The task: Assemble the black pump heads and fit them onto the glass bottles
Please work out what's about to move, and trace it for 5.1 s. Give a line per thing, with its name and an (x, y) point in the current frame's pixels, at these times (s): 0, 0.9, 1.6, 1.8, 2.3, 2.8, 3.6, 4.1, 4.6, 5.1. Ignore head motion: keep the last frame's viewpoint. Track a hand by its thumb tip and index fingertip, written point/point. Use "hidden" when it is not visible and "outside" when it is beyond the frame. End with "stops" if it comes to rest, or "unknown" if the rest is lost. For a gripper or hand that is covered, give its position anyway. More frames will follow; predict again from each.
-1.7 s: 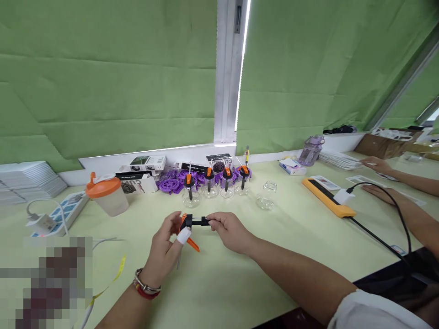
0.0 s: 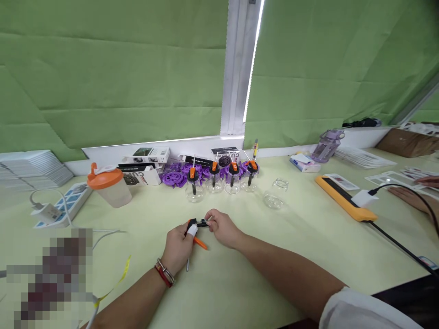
black pump head with metal spout: (192, 224) (192, 224) (192, 223) (192, 223) (192, 223) (192, 223) (190, 223) (183, 226) (185, 226) (178, 229)
orange pump lever: (199, 241) (199, 242) (199, 240) (199, 241) (198, 240) (198, 239) (195, 241) (185, 249) (185, 253) (177, 239)
black pump cylinder tube: (204, 222) (205, 222) (206, 221) (205, 222) (205, 222) (206, 222) (205, 223) (218, 219) (226, 215) (227, 213)
left hand: (197, 226)/(198, 231) (197, 225)/(198, 230) (197, 224)/(199, 226) (197, 225)/(198, 225) (197, 225)/(198, 228) (196, 224)/(198, 226) (194, 225)/(196, 230) (187, 225)/(182, 225) (189, 222)/(188, 220) (212, 227)/(205, 230)
right hand: (209, 223)/(206, 221) (209, 223)/(206, 221) (210, 223)/(207, 220) (210, 223)/(207, 221) (210, 222)/(207, 221) (210, 222)/(207, 220) (211, 223)/(207, 225) (221, 219)/(218, 221) (228, 212)/(227, 215) (229, 211)/(228, 214)

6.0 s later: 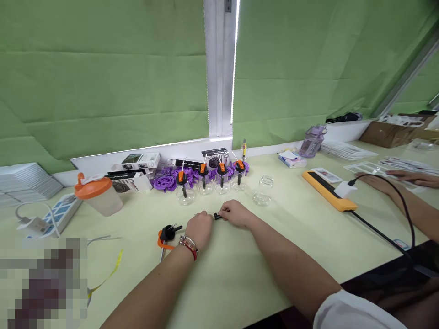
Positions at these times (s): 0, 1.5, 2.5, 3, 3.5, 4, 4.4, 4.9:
left hand: (204, 224)/(209, 225) (212, 226)/(220, 219) (210, 227)/(218, 226) (209, 227)/(217, 227) (204, 228)/(211, 230) (203, 233)/(210, 231) stops
right hand: (220, 213)/(221, 218) (216, 210)/(211, 204) (227, 207)/(222, 204) (220, 206)/(217, 204) (210, 206)/(206, 207) (205, 209)/(201, 211) (198, 213)/(197, 216) (202, 211)/(197, 215)

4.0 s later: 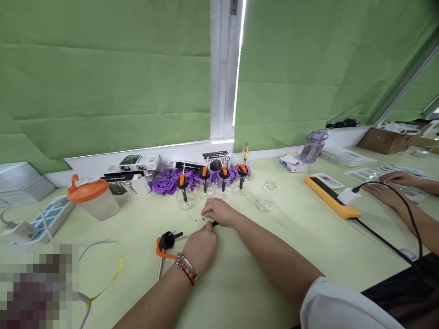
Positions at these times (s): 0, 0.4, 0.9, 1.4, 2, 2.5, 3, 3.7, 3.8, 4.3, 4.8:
left hand: (204, 240)/(211, 238) (206, 241)/(211, 242) (206, 241)/(211, 241) (207, 240)/(213, 234) (207, 235)/(213, 233) (205, 232)/(213, 230) (204, 234)/(213, 230) (206, 235)/(214, 232) (206, 234)/(213, 231) (207, 234)/(213, 232) (198, 225)/(197, 229)
right hand: (206, 214)/(201, 216) (199, 219)/(197, 222) (203, 217)/(197, 220) (208, 212)/(203, 215) (219, 211)/(214, 212) (217, 215)/(211, 215) (218, 212)/(213, 211) (220, 214)/(217, 212) stops

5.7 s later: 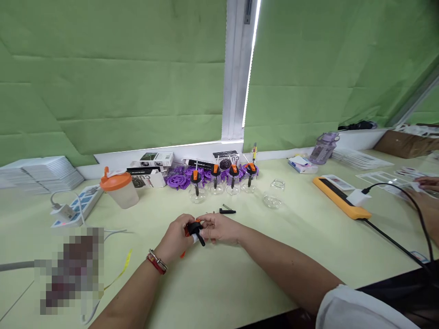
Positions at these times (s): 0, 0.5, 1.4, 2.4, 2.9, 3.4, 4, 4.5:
black pump head with metal spout: (193, 228) (200, 241) (183, 223) (201, 205) (147, 210) (146, 214) stops
orange pump lever: (185, 238) (190, 240) (178, 240) (181, 235) (177, 218) stops
black pump head with orange lever: (195, 177) (195, 177) (195, 177) (195, 177) (195, 177) (195, 179) (199, 226) (166, 217)
clear glass bottle: (198, 194) (198, 194) (198, 194) (198, 194) (198, 194) (197, 195) (205, 263) (172, 257)
left hand: (194, 235)/(198, 226) (202, 246)/(209, 243) (186, 229)/(185, 215) (181, 213)/(184, 208) (142, 219)/(140, 210) (145, 230)/(149, 228) (209, 253)/(199, 206) (168, 215)/(176, 207)
right hand: (198, 235)/(194, 224) (201, 227)/(198, 231) (198, 220)/(197, 225) (207, 204)/(207, 212) (212, 185)/(212, 175) (193, 187)/(190, 176) (196, 249)/(196, 211) (213, 231)/(204, 230)

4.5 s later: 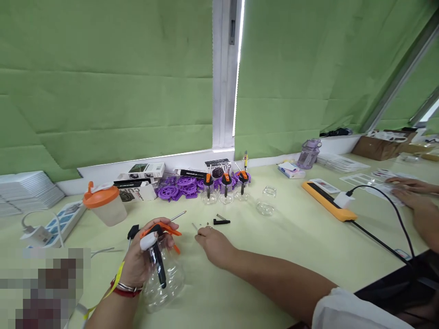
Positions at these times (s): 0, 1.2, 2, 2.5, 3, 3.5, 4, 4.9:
black pump head with orange lever: (156, 234) (166, 244) (174, 245) (175, 242) (176, 244) (164, 235) (158, 233) (180, 244)
clear glass bottle: (163, 280) (165, 299) (173, 298) (174, 293) (174, 294) (180, 272) (187, 251) (213, 260)
left hand: (159, 232)/(168, 222) (167, 248)/(180, 236) (175, 250)/(186, 239) (175, 247)/(187, 237) (176, 247)/(187, 238) (163, 234)/(172, 223) (156, 230)/(161, 218) (186, 239)/(182, 247)
right hand: (208, 245)/(198, 244) (204, 216)/(202, 236) (208, 222)/(209, 236) (206, 225)/(210, 232) (208, 221)/(209, 234) (216, 235)/(212, 241) (205, 230)/(197, 241) (219, 242)/(208, 242)

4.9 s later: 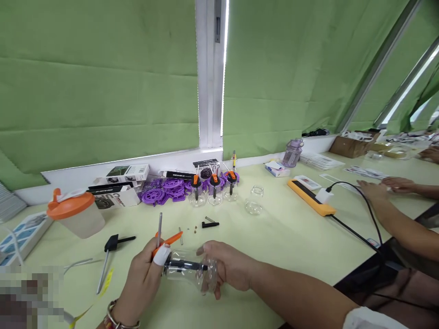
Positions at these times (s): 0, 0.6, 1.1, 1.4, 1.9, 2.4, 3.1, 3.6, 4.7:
black pump head with orange lever: (163, 255) (165, 260) (149, 252) (152, 252) (154, 252) (165, 253) (180, 255) (183, 254) (179, 254)
clear glass bottle: (199, 271) (199, 262) (242, 228) (255, 215) (252, 203) stops
left hand: (170, 248)/(166, 258) (171, 240)/(169, 258) (152, 235)/(154, 248) (155, 235)/(156, 248) (156, 236)/(159, 250) unknown
right hand: (206, 249)/(195, 249) (210, 287)/(198, 274) (242, 246)/(247, 224) (252, 229)/(261, 212) (246, 214)/(258, 201) (217, 250)/(210, 237) (201, 255)/(198, 259) (202, 255)/(202, 246) (196, 250)/(195, 244)

